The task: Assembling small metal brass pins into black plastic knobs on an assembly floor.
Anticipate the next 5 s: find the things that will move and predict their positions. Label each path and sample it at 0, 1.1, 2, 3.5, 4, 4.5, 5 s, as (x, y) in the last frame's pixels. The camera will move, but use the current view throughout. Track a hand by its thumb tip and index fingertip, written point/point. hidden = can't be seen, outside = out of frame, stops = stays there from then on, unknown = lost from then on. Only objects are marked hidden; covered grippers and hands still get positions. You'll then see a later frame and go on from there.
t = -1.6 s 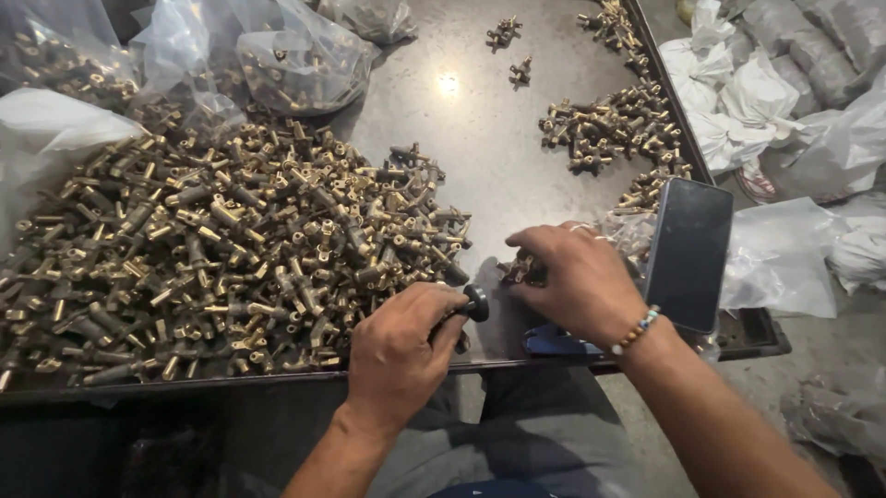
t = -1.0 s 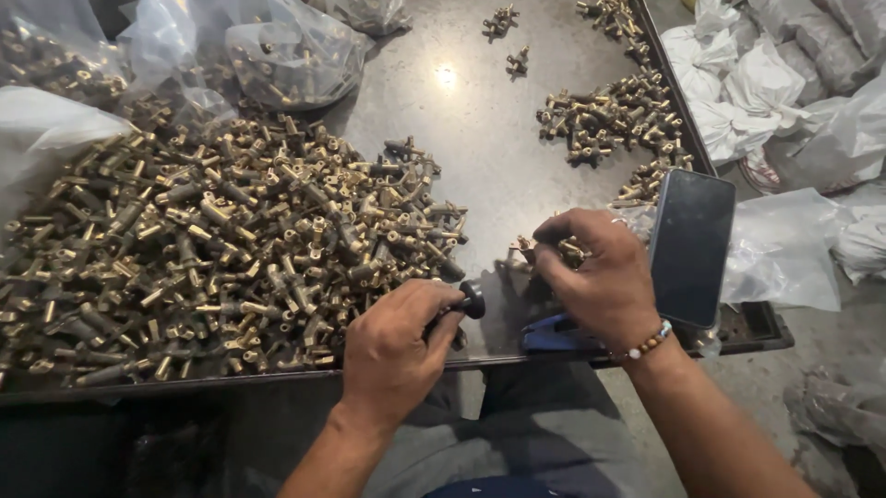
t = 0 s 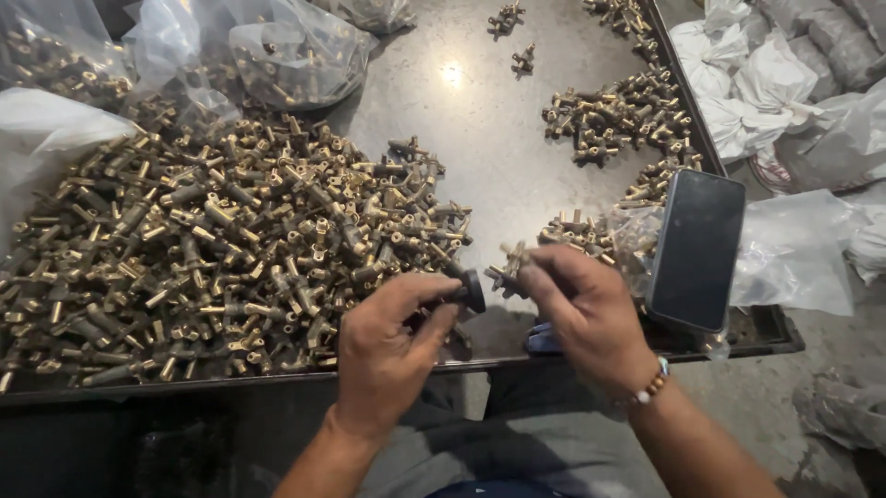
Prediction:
black plastic knob: (469, 290) (497, 316) (458, 290) (493, 301) (497, 315) (483, 294) (478, 301)
brass pin fitting: (519, 263) (522, 323) (412, 175) hidden hidden hidden hidden
brass pin fitting: (501, 281) (501, 281) (501, 281) (527, 303) (528, 311) (547, 269) hidden
left hand: (455, 306)/(451, 284) (479, 331)/(484, 304) (442, 307)/(431, 286) (479, 313)/(479, 292) (476, 321)/(483, 306) (473, 314)/(471, 295) (469, 318)/(463, 298)
right hand: (526, 276)/(522, 267) (527, 331)/(525, 326) (466, 192)/(456, 171) (545, 299)/(529, 297) (531, 325)/(521, 312) (565, 271)/(551, 283) (541, 274)/(556, 260)

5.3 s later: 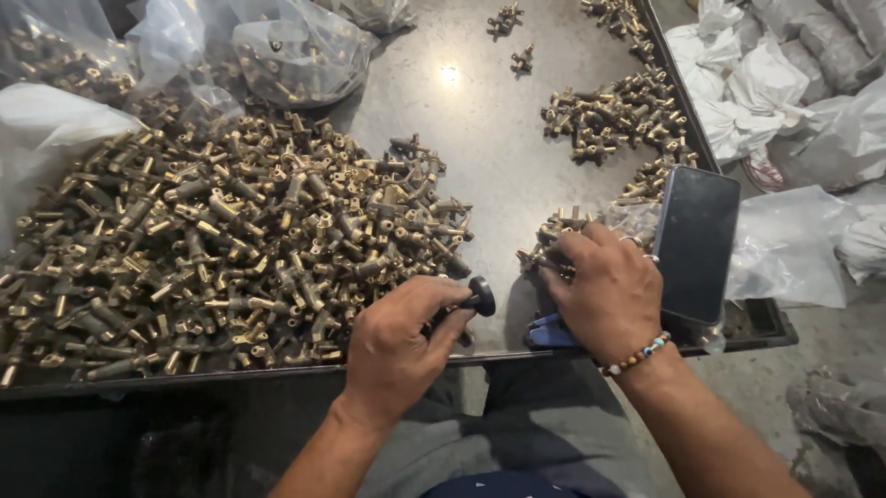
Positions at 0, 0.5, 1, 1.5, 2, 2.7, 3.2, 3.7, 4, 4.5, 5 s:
black plastic knob: (479, 297) (485, 293) (487, 312) (511, 310) (456, 279) (469, 297) (471, 301) (473, 300) (476, 300) (482, 287) (493, 308)
brass pin fitting: (537, 261) (516, 295) (512, 310) (535, 317) (512, 209) hidden hidden hidden hidden hidden hidden
brass pin fitting: hidden hidden hidden hidden hidden hidden (508, 259) (508, 259) (518, 249) (523, 288) (515, 308)
left hand: (470, 313)/(464, 293) (471, 307)/(469, 285) (469, 315)/(476, 298) (491, 323)/(491, 302) (438, 293)/(430, 274) (461, 313)/(454, 293) (462, 316)/(456, 296) (466, 316)/(460, 297) (466, 316)/(460, 296) (467, 299)/(462, 276) (473, 315)/(476, 291)
right hand: (544, 273)/(559, 261) (533, 309)/(529, 292) (531, 320)/(521, 305) (545, 306)/(530, 300) (536, 210)/(531, 183) (526, 257)/(532, 234) (546, 251)/(542, 217) (527, 264)/(533, 245) (526, 264)/(530, 251) (538, 292)/(521, 287) (522, 319)/(508, 304)

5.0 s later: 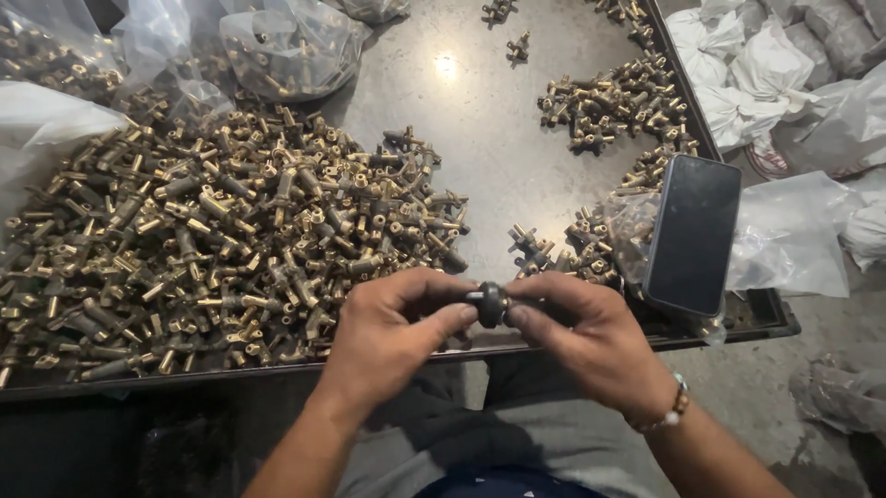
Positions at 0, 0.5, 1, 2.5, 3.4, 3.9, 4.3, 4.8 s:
black plastic knob: (489, 304) (508, 316) (464, 279) (484, 315) (468, 296) (477, 288) (491, 293) (497, 301)
brass pin fitting: (512, 304) (535, 320) (462, 156) hidden hidden hidden hidden hidden
brass pin fitting: (534, 266) (534, 266) (534, 266) (511, 313) hidden hidden hidden hidden
brass pin fitting: (527, 242) (527, 242) (527, 242) (527, 242) (527, 242) (533, 246) (519, 295) (526, 298)
left hand: (468, 312)/(472, 288) (481, 328)/(486, 305) (444, 295)/(437, 273) (465, 314)/(476, 296) (458, 308)/(450, 290) (463, 305)/(457, 286) (472, 306)/(472, 285) (478, 312)/(481, 296)
right hand: (519, 316)/(505, 300) (536, 304)/(531, 335) (538, 209)/(498, 147) (525, 331)/(523, 310) (508, 240)/(517, 190) (543, 254)/(546, 234) (534, 289)/(517, 293) (525, 308)/(517, 298)

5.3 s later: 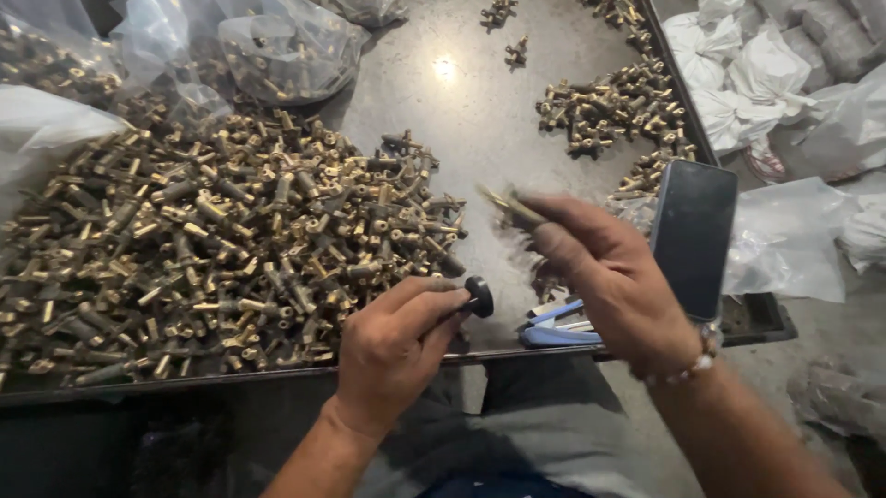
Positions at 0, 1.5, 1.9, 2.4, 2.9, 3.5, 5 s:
black plastic knob: (476, 296) (487, 315) (512, 309) (465, 289) (503, 320) hidden (512, 292)
brass pin fitting: hidden (509, 314) (536, 319) hidden hidden hidden hidden
brass pin fitting: hidden hidden hidden hidden hidden (503, 274) (552, 271)
left hand: (459, 310)/(460, 293) (468, 324)/(475, 307) (483, 329)/(492, 304) (450, 308)/(448, 284) (503, 333)/(502, 312) (500, 324)/(507, 303) (498, 306)/(501, 289)
right hand: (536, 227)/(520, 210) (521, 325)/(514, 299) (548, 302)/(535, 313) (481, 277)/(488, 212) (566, 240)/(553, 218) (526, 267)/(524, 243) (584, 253)/(559, 252)

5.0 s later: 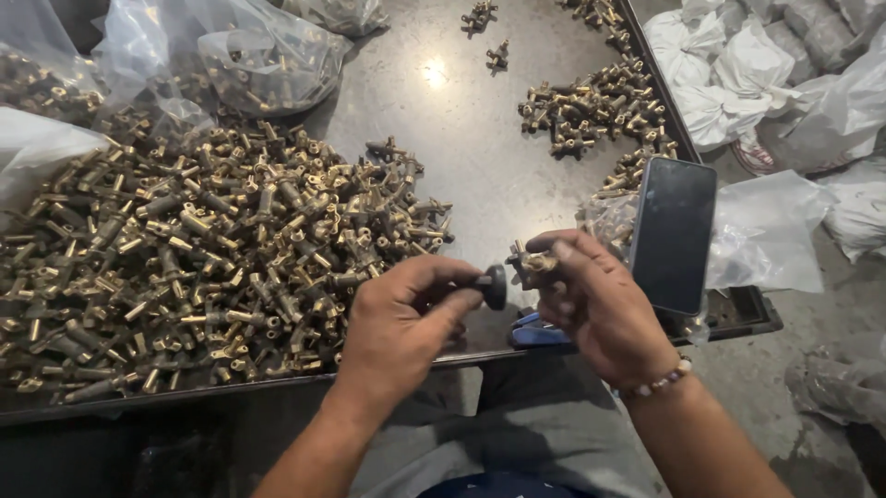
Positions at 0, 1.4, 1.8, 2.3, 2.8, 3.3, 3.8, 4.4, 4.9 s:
black plastic knob: (491, 286) (476, 293) (491, 298) (461, 292) (471, 296) (477, 282) (481, 303) (455, 282) (464, 301)
brass pin fitting: (532, 264) (504, 292) (520, 299) hidden hidden hidden hidden hidden hidden
brass pin fitting: hidden (513, 258) (513, 258) (513, 258) (519, 254) (512, 284) (504, 300) (532, 248) hidden
left hand: (478, 300)/(481, 283) (458, 298)/(464, 283) (472, 323)/(480, 300) (449, 310)/(445, 291) (459, 313)/(453, 294) (462, 296)/(456, 274) (464, 307)/(467, 289) (447, 298)/(439, 283) (452, 316)/(447, 299)
right hand: (563, 246)/(539, 245) (515, 307)/(508, 286) (530, 286)/(520, 299) (497, 204)/(515, 159) (520, 269)/(533, 256) (530, 280)/(514, 281) (519, 311)/(509, 294) (547, 241)/(531, 245) (579, 256)/(553, 241)

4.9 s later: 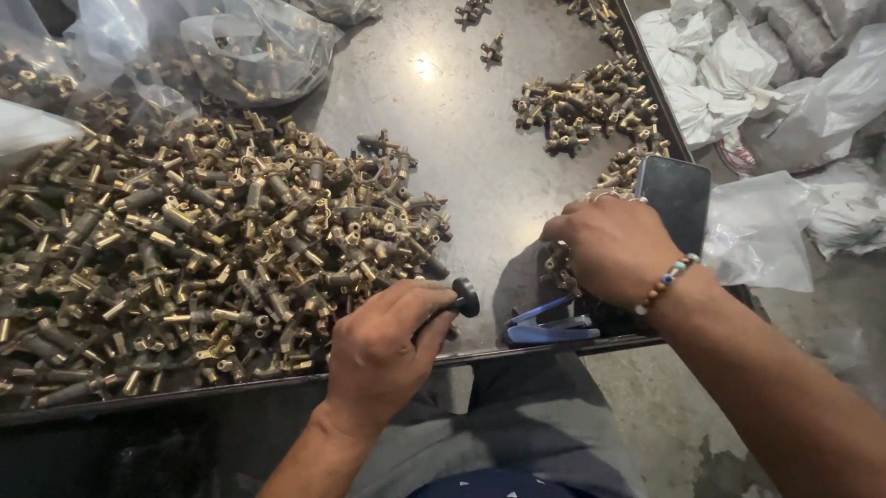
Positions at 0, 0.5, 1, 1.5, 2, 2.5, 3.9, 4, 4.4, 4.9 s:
black plastic knob: (464, 297) (464, 299) (466, 287) (472, 302) (444, 283) (458, 301) (456, 300) (464, 311) (435, 278) (466, 295)
brass pin fitting: hidden (504, 249) (501, 283) (505, 296) (501, 218) hidden hidden hidden hidden hidden
brass pin fitting: hidden hidden hidden hidden hidden (540, 272) (481, 302) (494, 306) (467, 223) hidden
left hand: (451, 312)/(447, 295) (453, 313)/(448, 297) (450, 301)/(445, 280) (451, 316)/(456, 294) (434, 301)/(426, 285) (445, 316)/(442, 297) (440, 317)/(437, 291) (448, 326)/(444, 303) (423, 298)/(412, 282) (450, 314)/(450, 295)
right hand: (577, 252)/(551, 236) (517, 258)/(522, 247) (515, 286)/(508, 274) (508, 316)/(503, 295) (547, 239)/(522, 190) (558, 275)/(545, 263) (489, 294)/(485, 315) (493, 292)/(493, 328) (481, 214)/(467, 228) (547, 275)/(535, 246)

